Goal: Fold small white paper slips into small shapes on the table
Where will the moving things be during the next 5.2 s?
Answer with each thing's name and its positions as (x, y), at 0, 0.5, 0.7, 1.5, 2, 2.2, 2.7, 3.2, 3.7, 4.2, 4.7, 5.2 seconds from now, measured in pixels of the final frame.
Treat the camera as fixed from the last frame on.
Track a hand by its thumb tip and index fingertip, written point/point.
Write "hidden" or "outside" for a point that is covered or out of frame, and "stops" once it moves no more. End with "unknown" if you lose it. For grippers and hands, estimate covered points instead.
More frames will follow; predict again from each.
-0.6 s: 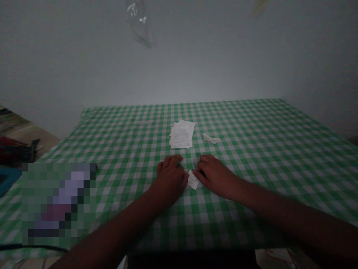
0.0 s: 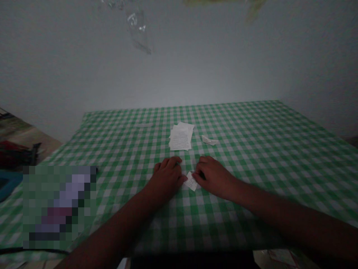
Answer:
left hand: (184, 178)/(180, 178) (184, 180)/(187, 174) (183, 181)/(187, 174) (182, 183)/(191, 179) (182, 183)/(191, 179) (183, 183)/(191, 179) (183, 183)/(191, 179) (184, 184)/(191, 179) (187, 183)/(189, 176) (187, 182)/(188, 179) (186, 180)/(188, 177) (187, 182)/(188, 176)
right hand: (193, 175)/(198, 177) (193, 175)/(198, 177) (193, 175)/(198, 177) (197, 173)/(198, 177) (197, 175)/(197, 177) (198, 175)/(197, 177) (197, 174)/(198, 173) (196, 172)/(199, 172) (199, 165)/(197, 168) (196, 174)/(188, 169) (193, 172)/(188, 168) (190, 172)/(189, 167)

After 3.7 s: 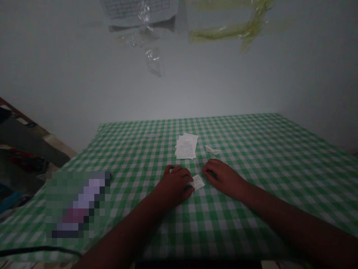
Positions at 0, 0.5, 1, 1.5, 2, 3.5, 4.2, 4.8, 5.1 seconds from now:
left hand: (193, 189)/(194, 183) (192, 189)/(194, 186) (192, 187)/(194, 184) (193, 189)/(193, 183) (191, 191)/(194, 183) (192, 188)/(193, 185) (192, 187)/(195, 179) (191, 183)/(195, 175) (191, 181)/(192, 182)
right hand: (204, 172)/(202, 175) (201, 181)/(193, 176) (198, 179)/(194, 175) (195, 179)/(195, 175) (197, 187)/(195, 175) (198, 177)/(200, 173) (197, 181)/(198, 179) (201, 182)/(197, 181) (198, 186)/(194, 186)

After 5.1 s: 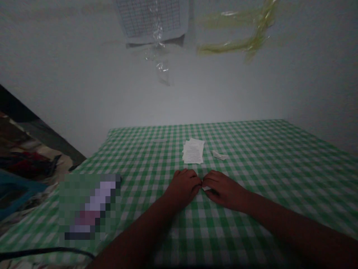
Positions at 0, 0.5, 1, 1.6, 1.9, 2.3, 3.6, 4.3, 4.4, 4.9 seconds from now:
small folded white paper slip: (204, 188) (202, 190) (203, 185) (202, 183) (202, 182) stops
left hand: (200, 186)/(201, 187) (202, 196)/(201, 189) (197, 187)/(199, 189) (196, 186)/(197, 186) (196, 185)/(196, 185) (197, 184)/(195, 185) (195, 183)/(194, 186) (197, 184)/(199, 184) (199, 185)/(199, 184) (199, 187)/(198, 184)
right hand: (207, 191)/(203, 191) (205, 193)/(203, 192) (207, 191)/(206, 190) (208, 185)/(209, 188) (206, 183)/(211, 186) (207, 182)/(209, 185) (209, 196)/(201, 186) (208, 192)/(202, 177) (209, 191)/(202, 177) (213, 186)/(204, 181)

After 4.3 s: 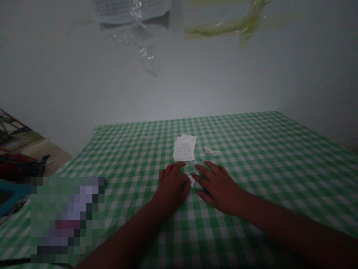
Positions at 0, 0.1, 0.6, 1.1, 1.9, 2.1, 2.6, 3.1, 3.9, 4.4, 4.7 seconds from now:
left hand: (188, 184)/(189, 184) (189, 184)/(190, 183) (190, 186)/(189, 184) (190, 186)/(189, 184) (188, 187)/(190, 183) (188, 188)/(191, 184) (190, 187)/(190, 184) (188, 188)/(190, 184) (186, 186)/(192, 184) (195, 188)/(190, 185) (187, 188)/(190, 180)
right hand: (199, 192)/(193, 176) (200, 191)/(193, 176) (204, 185)/(195, 180) (206, 178)/(199, 173) (202, 188)/(194, 181) (202, 186)/(196, 180) (201, 184)/(193, 178) (199, 192)/(190, 187) (200, 196)/(190, 187) (200, 187)/(196, 185) (199, 191)/(192, 188)

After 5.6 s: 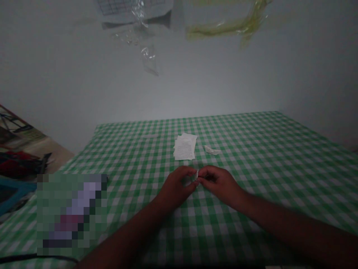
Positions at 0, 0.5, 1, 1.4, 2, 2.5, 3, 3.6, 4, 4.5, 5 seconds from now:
small folded white paper slip: (197, 175) (196, 181) (197, 182) (195, 182) (194, 179) (196, 181) (198, 184) stops
left hand: (196, 182)/(197, 175) (193, 184)/(196, 179) (193, 184)/(197, 180) (195, 190)/(197, 183) (194, 187)/(195, 180) (197, 189)/(197, 181) (195, 186)/(196, 181) (192, 188)/(195, 182) (191, 192)/(198, 190) (185, 198)/(199, 188) (185, 204)/(199, 191)
right hand: (199, 179)/(198, 178) (200, 181)/(197, 182) (198, 185)/(199, 182) (198, 184)/(198, 183) (197, 185)/(194, 181) (198, 184)/(195, 182) (201, 185)/(198, 183) (201, 186)/(193, 186) (203, 189)/(196, 192) (206, 194)/(195, 195) (207, 199)/(198, 197)

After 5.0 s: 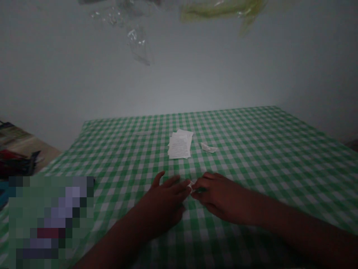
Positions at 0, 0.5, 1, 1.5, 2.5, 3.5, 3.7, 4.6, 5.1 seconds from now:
small folded white paper slip: (191, 187) (191, 186) (190, 183) (191, 188) (191, 185) (192, 185) (191, 182) (191, 178) (193, 181)
left hand: (180, 207)/(195, 193) (179, 210)/(195, 194) (186, 204)/(195, 192) (185, 204)/(192, 194) (191, 191)/(187, 187) (191, 187)/(192, 187) (184, 182)/(186, 183) (179, 184)/(187, 179) (186, 186)/(191, 184)
right hand: (203, 202)/(194, 199) (206, 202)/(189, 193) (202, 211)/(187, 195) (195, 190)/(192, 192) (195, 188)/(193, 186) (194, 187)/(194, 188) (199, 180)/(198, 183) (203, 180)/(206, 182) (202, 186)/(202, 187)

